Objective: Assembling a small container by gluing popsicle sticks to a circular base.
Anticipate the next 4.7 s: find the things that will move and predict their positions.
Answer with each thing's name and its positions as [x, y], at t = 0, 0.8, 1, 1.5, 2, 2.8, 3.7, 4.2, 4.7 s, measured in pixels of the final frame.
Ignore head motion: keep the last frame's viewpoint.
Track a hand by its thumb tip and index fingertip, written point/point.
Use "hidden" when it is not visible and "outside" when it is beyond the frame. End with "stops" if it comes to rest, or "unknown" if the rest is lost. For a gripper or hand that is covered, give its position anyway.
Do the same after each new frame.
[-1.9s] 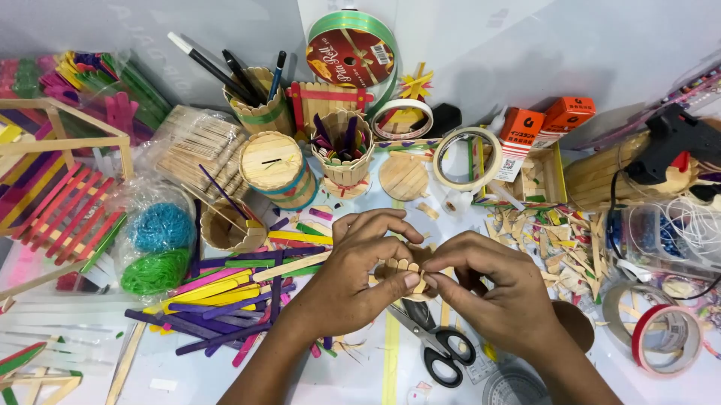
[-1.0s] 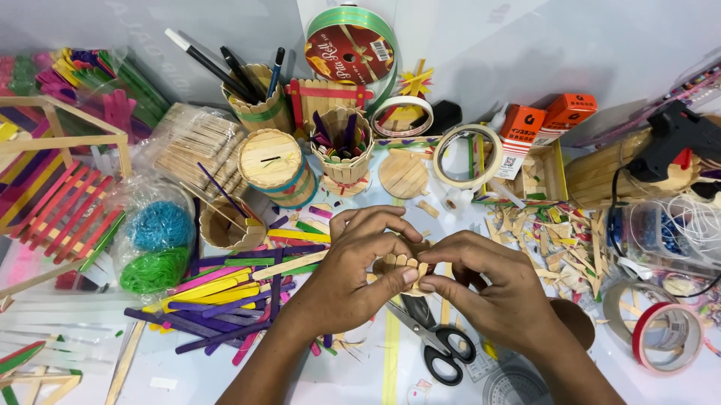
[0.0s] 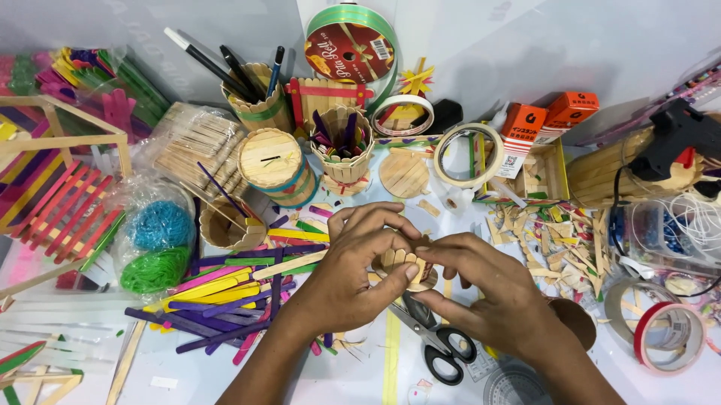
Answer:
small popsicle-stick container: [403, 268] [399, 277] [397, 276] [397, 274] [394, 265] [393, 229] [376, 225] stops
short wooden stick piece: [418, 270] [413, 276] [411, 276] [409, 273] [412, 262] [416, 245] [415, 244] [396, 236] [355, 224]
left hand: [414, 267]/[411, 262] [412, 285]/[408, 287] [410, 286]/[405, 287] [415, 287]/[408, 282] [406, 278]/[399, 278] [398, 258]/[395, 254] [414, 259]/[415, 234] [394, 247]/[397, 235] [347, 227]/[352, 220]
right hand: [415, 297]/[418, 252] [414, 309]/[412, 270] [412, 306]/[409, 270] [416, 300]/[407, 264] [410, 304]/[414, 238] [430, 248]/[427, 244] [431, 263]/[431, 229] [436, 258]/[427, 246] [424, 298]/[427, 290]

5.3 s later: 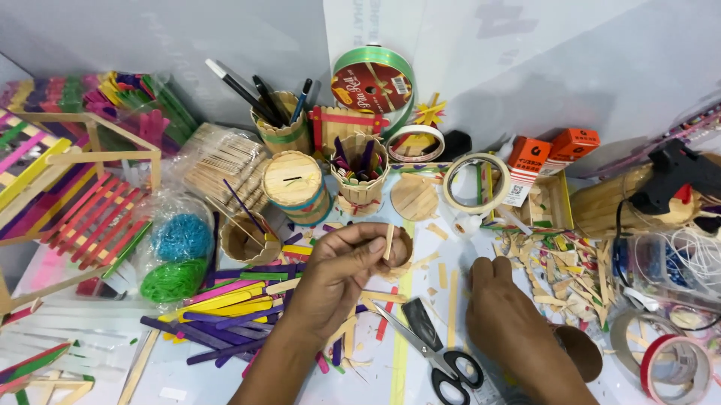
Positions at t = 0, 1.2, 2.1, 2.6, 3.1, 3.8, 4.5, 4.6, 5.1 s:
short wooden stick piece: [389, 242] [443, 277] [432, 279] [434, 280] [437, 284] [438, 286] stops
yellow utility knife: hidden [478, 277] [464, 290] [454, 299] stops
left hand: [383, 245]/[397, 232] [434, 280]/[434, 276] [432, 283]/[429, 272] [429, 281]/[434, 270] [431, 286]/[439, 275] [434, 289]/[440, 280] [436, 293]/[441, 281] stops
right hand: [489, 292]/[476, 294] [449, 292]/[448, 273] [457, 291]/[459, 264] [458, 308]/[455, 293] [444, 312]/[454, 289] [440, 311]/[454, 287] stops

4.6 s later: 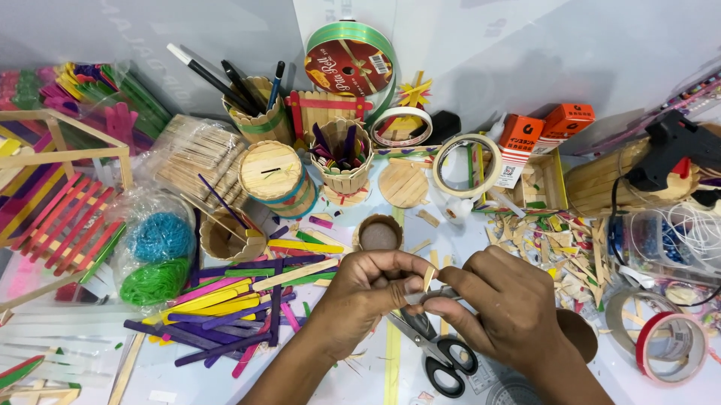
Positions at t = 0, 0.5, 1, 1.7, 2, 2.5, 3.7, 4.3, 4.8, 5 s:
short wooden stick piece: [428, 279] [429, 282] [430, 285] [432, 297] [416, 266] [415, 265] [424, 275] [429, 279] stops
yellow utility knife: [435, 296] [437, 293] [443, 291] [464, 273] [476, 249] [458, 254] [438, 296] [439, 297] [442, 295] [444, 293]
left hand: [423, 285]/[430, 273] [424, 287]/[429, 274] [425, 290]/[431, 278] [428, 297]/[437, 284] [415, 267]/[411, 259] [414, 266]/[410, 258] [418, 278]/[424, 264] [422, 284]/[428, 270] stops
right hand: [428, 303]/[444, 279] [430, 301]/[447, 276] [435, 300]/[450, 274] [454, 283]/[465, 261] [496, 256]/[465, 263] [476, 261]/[448, 264] [433, 305]/[434, 275] [434, 306]/[438, 274] stops

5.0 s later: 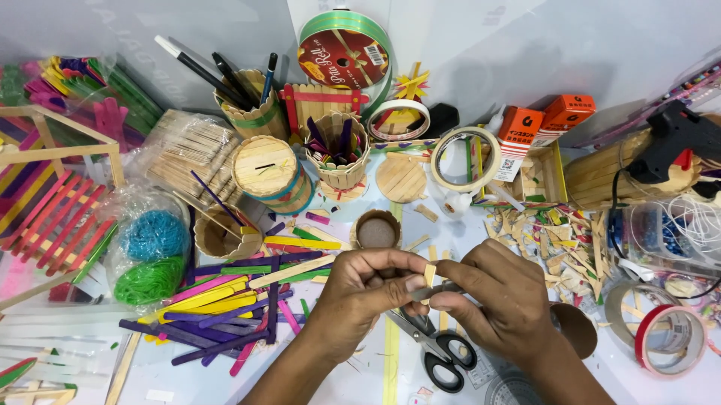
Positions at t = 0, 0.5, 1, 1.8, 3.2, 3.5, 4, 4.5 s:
yellow utility knife: [442, 289] [453, 278] [437, 295] [445, 284] [440, 286] [439, 287] [444, 288] [445, 288]
right hand: [434, 299]/[439, 266] [446, 288]/[444, 256] [433, 303]/[437, 270] [441, 294]/[442, 258] [436, 295]/[438, 264] stops

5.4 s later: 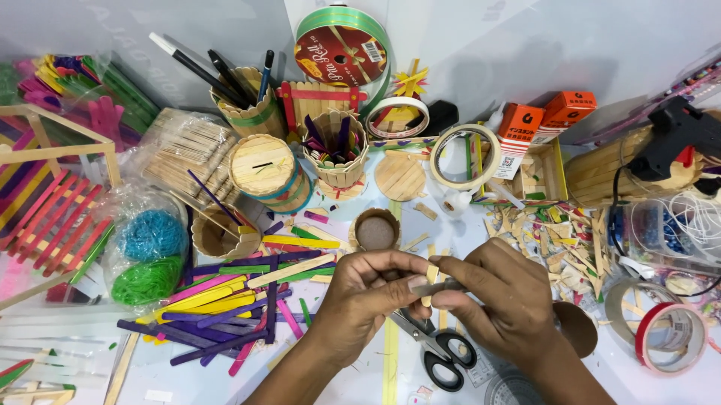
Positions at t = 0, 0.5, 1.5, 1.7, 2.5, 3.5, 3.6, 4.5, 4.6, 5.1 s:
short wooden stick piece: [430, 281] [433, 289] [429, 264] [432, 261] [416, 263] [361, 230] [356, 227] [374, 246] [378, 248] [382, 249]
yellow utility knife: [444, 287] [447, 284] [490, 276] [495, 275] [482, 278] [434, 252] stops
black-handled scissors: [429, 343] [429, 343] [429, 343] [429, 343] [429, 343] [415, 337] [417, 336] [432, 305] [424, 304] [422, 305]
left hand: [421, 285]/[429, 269] [425, 291]/[431, 274] [421, 271]/[420, 246] [413, 266]/[422, 245] [415, 261]/[410, 256] [363, 232]/[357, 237] [357, 227]/[351, 233] [375, 249]/[367, 252] [381, 252]/[370, 255] [386, 254]/[376, 255]
right hand: [437, 299]/[437, 261] [439, 294]/[443, 254] [436, 273]/[438, 272] [440, 271]/[443, 269] [430, 277]/[426, 276] [408, 403]/[431, 346] [406, 394]/[430, 336] [428, 345]/[422, 290] [429, 349]/[420, 289] [420, 346]/[416, 292]

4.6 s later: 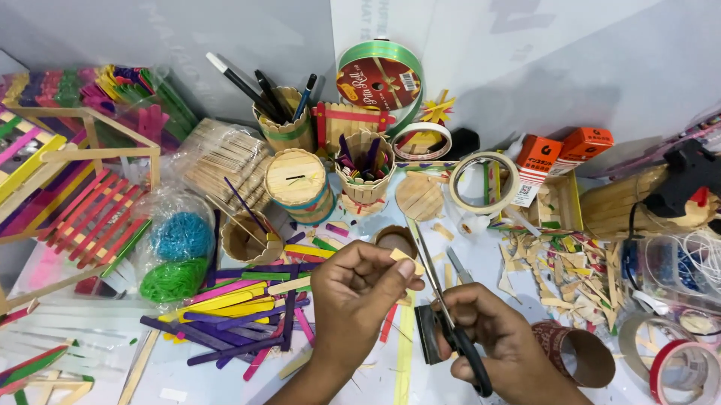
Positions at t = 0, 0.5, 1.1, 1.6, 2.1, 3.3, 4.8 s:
black-handled scissors: [447, 320] [444, 321] [444, 321] [445, 319] [450, 320] [444, 323] [412, 363]
left hand: [410, 266]/[399, 268] [414, 268]/[404, 269] [414, 267]/[403, 270] [412, 268]/[402, 268] [415, 271]/[404, 272] [409, 273]/[397, 258] [410, 258]/[404, 220]
right hand: [451, 364]/[441, 305] [441, 361]/[437, 308] [440, 357]/[436, 307] [441, 352]/[434, 305] [447, 352]/[439, 309] [436, 353]/[433, 312] [451, 376]/[423, 350]

